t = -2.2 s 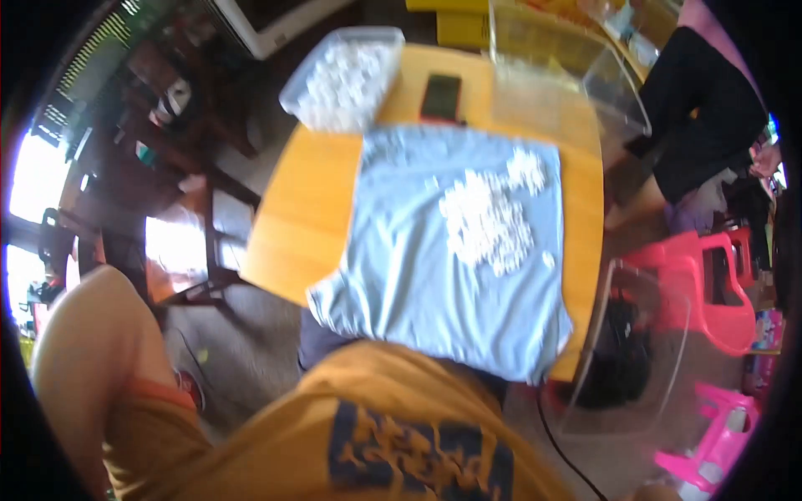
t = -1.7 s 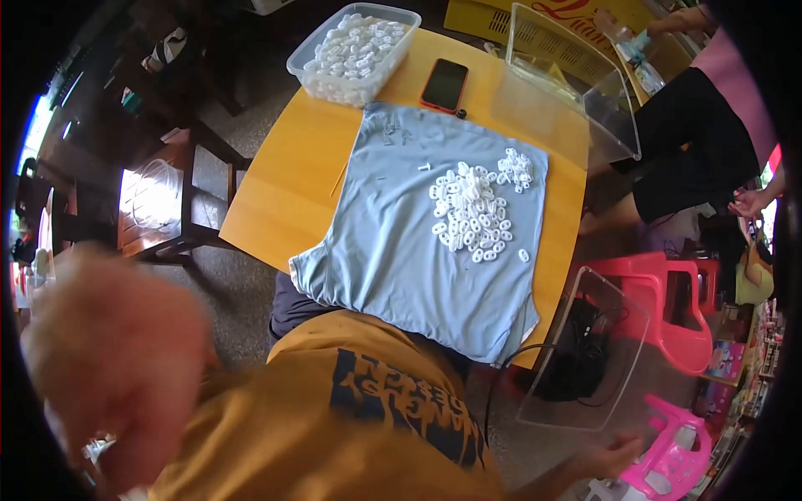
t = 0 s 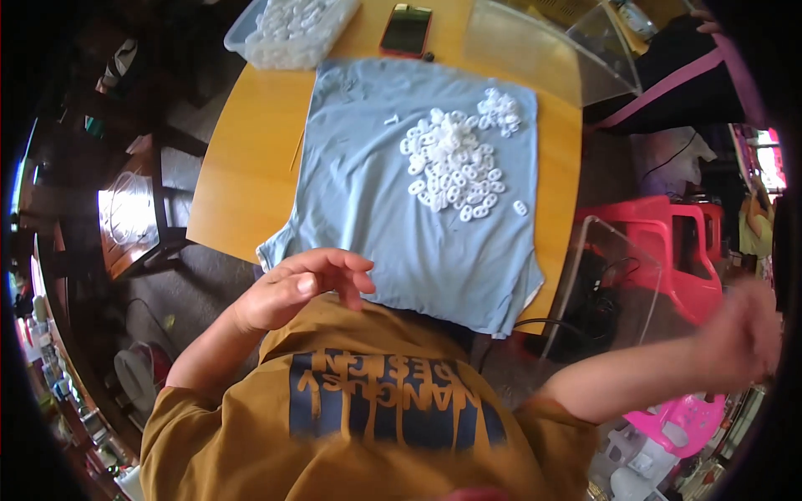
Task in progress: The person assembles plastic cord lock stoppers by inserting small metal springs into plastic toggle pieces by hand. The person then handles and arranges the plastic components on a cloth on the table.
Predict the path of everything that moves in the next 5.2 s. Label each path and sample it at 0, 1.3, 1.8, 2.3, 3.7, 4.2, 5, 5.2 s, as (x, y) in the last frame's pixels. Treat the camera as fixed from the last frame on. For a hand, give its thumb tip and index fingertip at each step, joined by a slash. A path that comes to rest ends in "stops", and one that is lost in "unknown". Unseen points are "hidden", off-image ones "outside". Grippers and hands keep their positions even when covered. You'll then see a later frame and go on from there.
white oval cord lock housing: (520, 208) hidden (458, 245) (404, 254) (396, 201) stops
small metal spring: hidden hidden hidden hidden hidden hidden (444, 195) (465, 192)
left hand: (317, 279)/(372, 265) (487, 214)/(487, 210) (434, 222)/(454, 220) (396, 244)/(410, 239) (373, 117)/(375, 111) (386, 94)/(384, 90) (455, 206)/(465, 179) (467, 202)/(464, 180)

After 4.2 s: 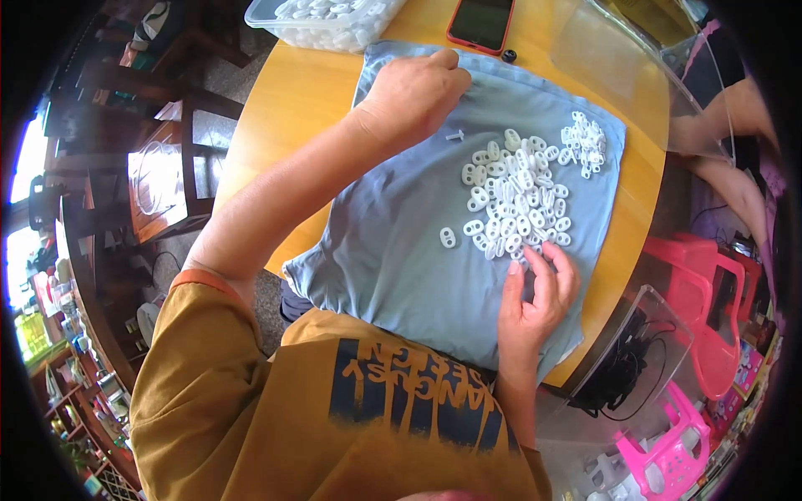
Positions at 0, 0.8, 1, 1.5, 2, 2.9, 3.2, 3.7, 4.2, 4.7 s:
white cord lock plunger: hidden hidden hidden hidden hidden (505, 323) (484, 331) (491, 326) (458, 311) (433, 297)
small metal spring: hidden (506, 254) (531, 254) (550, 252) (549, 253) (522, 320) (501, 332) (502, 327) (468, 313) (448, 299)
left hand: (452, 91)/(450, 84) (515, 267)/(535, 241) (530, 269)/(532, 237) (564, 175)/(577, 169) (573, 181)/(571, 177) (491, 325)/(508, 312) (469, 333)/(482, 319) (477, 334)/(487, 321) (446, 318)/(454, 304) (425, 302)/(431, 289)
right hand: (519, 266)/(531, 252) (531, 272)/(530, 255) (532, 280)/(533, 262) (547, 260)/(549, 254) (545, 263)/(549, 260) (540, 328)/(521, 316) (512, 339)/(500, 326) (509, 334)/(502, 326) (471, 317)/(464, 314) (455, 303)/(449, 294)

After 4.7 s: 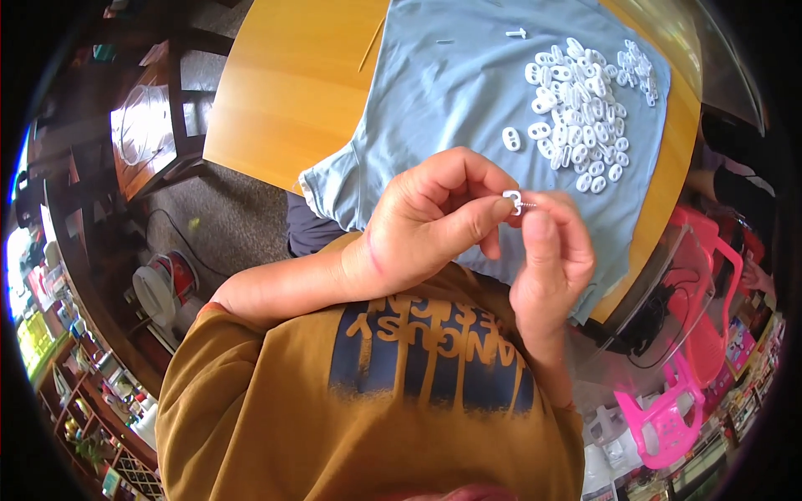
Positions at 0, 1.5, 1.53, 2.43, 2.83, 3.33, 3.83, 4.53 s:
white oval cord lock housing: (511, 139) (527, 200) (528, 202) (506, 185) (551, 189) hidden hidden (520, 181)
white cord lock plunger: (513, 202) (492, 194) (492, 195) (485, 180) (467, 160) (490, 159) (493, 155) (482, 159)
small metal spring: (529, 205) (511, 196) (513, 197) (490, 170) (482, 161) (505, 161) (507, 152) (496, 158)
left hand: (504, 208)/(509, 192) (483, 200)/(501, 169) (484, 201)/(502, 170) (481, 195)/(489, 177) (462, 165)/(467, 144) (478, 163)/(486, 144) (480, 157)/(491, 139) (473, 166)/(482, 142)
right hand: (535, 211)/(526, 201) (560, 190)/(543, 174) (559, 190)/(540, 176) (509, 191)/(508, 198) (547, 191)/(538, 159) (547, 180)/(550, 138) (541, 174)/(514, 136) (536, 184)/(516, 155)

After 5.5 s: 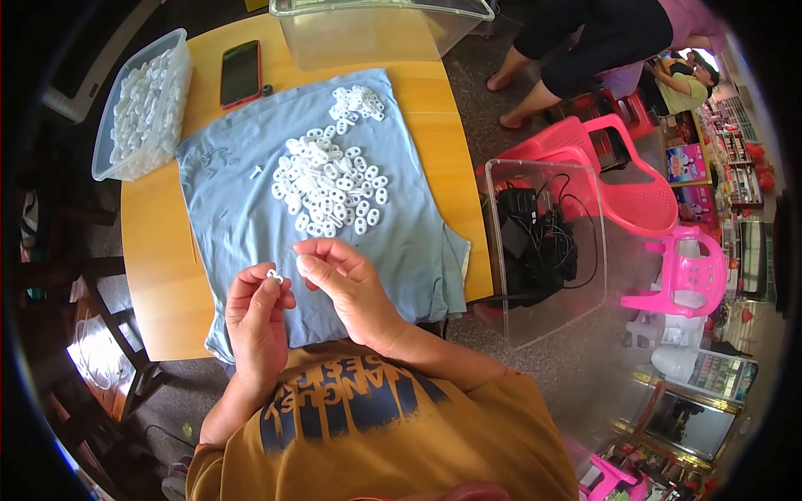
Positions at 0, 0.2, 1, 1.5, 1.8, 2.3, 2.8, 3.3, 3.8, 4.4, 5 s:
white oval cord lock housing: (301, 264) (299, 265) (294, 274) (298, 276) (315, 264) (309, 276) (310, 267) (316, 268) (311, 275) (315, 275) (308, 275)
white cord lock plunger: (274, 277) (274, 278) (272, 283) (271, 287) (272, 282) (272, 294) (273, 291) (284, 290) (293, 289) (304, 287) (302, 283)
small metal spring: hidden hidden hidden (277, 280) (281, 275) (279, 289) (279, 285) (291, 284) (302, 283) (310, 281) hidden
right hand: (308, 259)/(297, 250) (306, 261)/(294, 252) (299, 268)/(288, 260) (303, 273)/(293, 262) (327, 265)/(307, 241) (322, 273)/(296, 246) (325, 264)/(302, 252) (324, 251)/(312, 265) (313, 262)/(305, 260) (314, 267)/(310, 257) (324, 284)/(306, 258)

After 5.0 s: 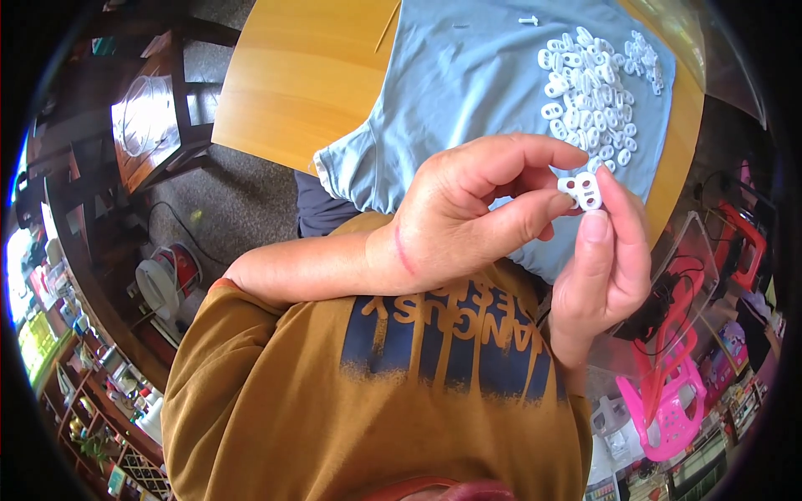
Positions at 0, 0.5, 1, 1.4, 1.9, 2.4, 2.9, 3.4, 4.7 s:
white oval cord lock housing: (588, 192) (587, 197) (585, 205) (589, 206) (589, 213) (579, 231) (546, 201) outside hidden
white cord lock plunger: (569, 190) (571, 202) (570, 208) (576, 213) (577, 219) (569, 233) (538, 207) hidden hidden
left hand: (550, 211)/(570, 160) (543, 223)/(578, 162) (546, 233)/(583, 170) (551, 234)/(585, 174) (553, 237)/(586, 183) (543, 249)/(571, 210) (523, 210)/(544, 181) outside (233, 74)/(227, 62)
right hand: (601, 218)/(599, 172) (598, 214)/(599, 176) (581, 227)/(592, 185) (576, 233)/(593, 185) (591, 235)/(592, 186) (585, 251)/(581, 208) (556, 240)/(582, 187) (530, 212)/(529, 195) unknown

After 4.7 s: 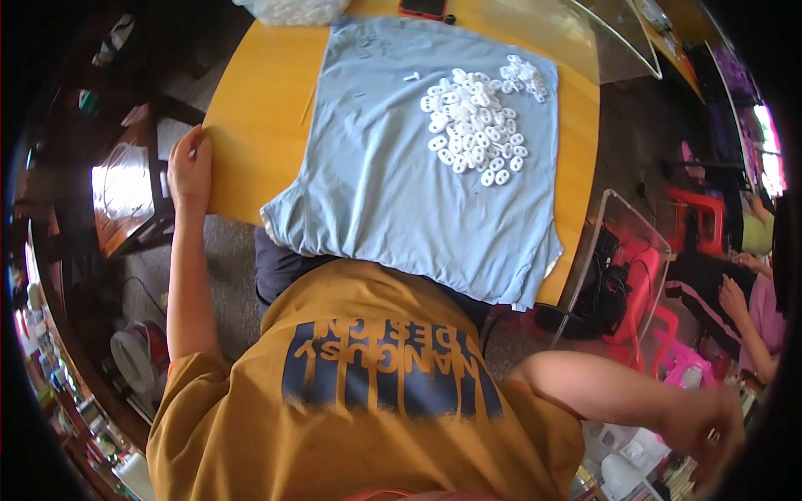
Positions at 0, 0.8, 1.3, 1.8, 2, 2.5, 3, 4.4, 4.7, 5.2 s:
left hand: (206, 138)/(200, 128) (222, 126)/(208, 116) (226, 124)/(211, 115) (223, 124)/(213, 115) (226, 119)/(213, 110) (224, 119)/(213, 101) (225, 125)/(212, 107) (217, 136)/(205, 117) (222, 132)/(210, 114) (208, 143)/(198, 125)

